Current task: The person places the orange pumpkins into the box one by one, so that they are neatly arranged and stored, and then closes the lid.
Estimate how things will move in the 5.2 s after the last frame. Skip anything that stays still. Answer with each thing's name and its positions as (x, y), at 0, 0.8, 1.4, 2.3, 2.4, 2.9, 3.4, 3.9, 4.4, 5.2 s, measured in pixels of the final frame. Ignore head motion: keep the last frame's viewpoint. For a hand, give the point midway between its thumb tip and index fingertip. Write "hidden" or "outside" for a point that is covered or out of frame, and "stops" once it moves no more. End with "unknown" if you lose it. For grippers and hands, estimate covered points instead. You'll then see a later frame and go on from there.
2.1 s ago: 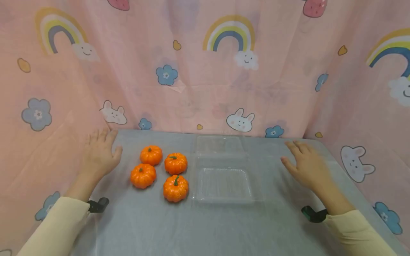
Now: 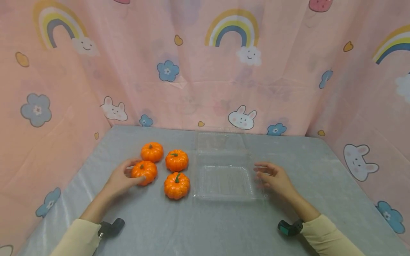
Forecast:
small orange pumpkin: (145, 173) (144, 173) (142, 167) (160, 161) (163, 161) (179, 162) (193, 164) (208, 169) (221, 174) (237, 179)
left hand: (150, 168) (150, 168) (148, 162) (166, 157) (169, 157) (185, 158) (199, 161) (215, 165) (228, 170) (244, 174)

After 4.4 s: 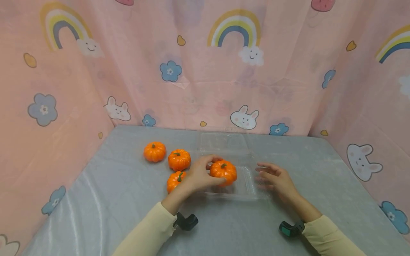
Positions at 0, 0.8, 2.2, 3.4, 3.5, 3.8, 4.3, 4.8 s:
small orange pumpkin: (224, 173) (239, 178) (244, 183) stops
left hand: (230, 169) (246, 173) (252, 179) (252, 171) (251, 170) (248, 168) (235, 163) (217, 163)

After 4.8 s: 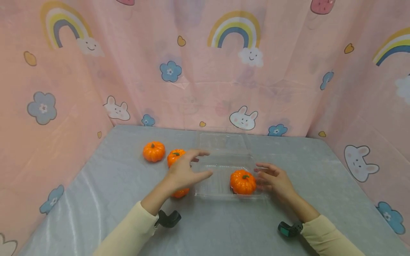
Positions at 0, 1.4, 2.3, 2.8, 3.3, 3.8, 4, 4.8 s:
small orange pumpkin: (181, 191) (181, 191) (179, 184) (177, 178) (182, 171) (197, 168) (204, 168) (218, 178)
left hand: (216, 163) (187, 175) (186, 178) (185, 173) (189, 166) (205, 163) (212, 163) (227, 174)

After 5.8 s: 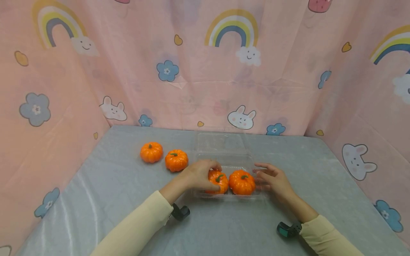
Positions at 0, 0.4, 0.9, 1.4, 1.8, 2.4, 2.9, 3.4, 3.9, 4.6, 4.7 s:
left hand: (226, 179) (226, 179) (227, 177) (221, 158) (205, 150) (185, 155) (180, 156) stops

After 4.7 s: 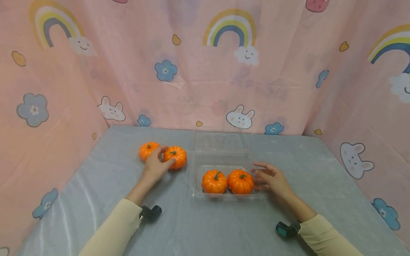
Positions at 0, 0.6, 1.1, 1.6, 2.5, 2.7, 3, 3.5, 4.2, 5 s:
small orange pumpkin: (175, 158) (182, 150) (198, 148) (212, 151) (224, 157) (226, 157) (229, 159) (232, 158) (232, 158) (236, 159)
left hand: (178, 153) (185, 146) (201, 144) (214, 146) (228, 154) (231, 155) (234, 156) (237, 156) stops

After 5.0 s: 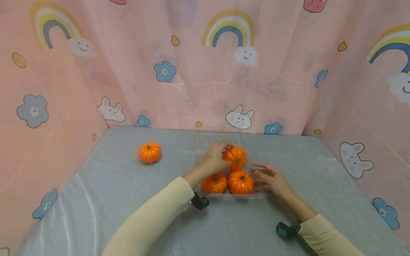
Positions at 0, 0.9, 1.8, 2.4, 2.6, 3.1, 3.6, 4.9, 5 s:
left hand: (237, 155) (240, 158) (226, 150) (202, 141) (194, 137) (176, 130) (159, 132) (149, 145) (150, 146)

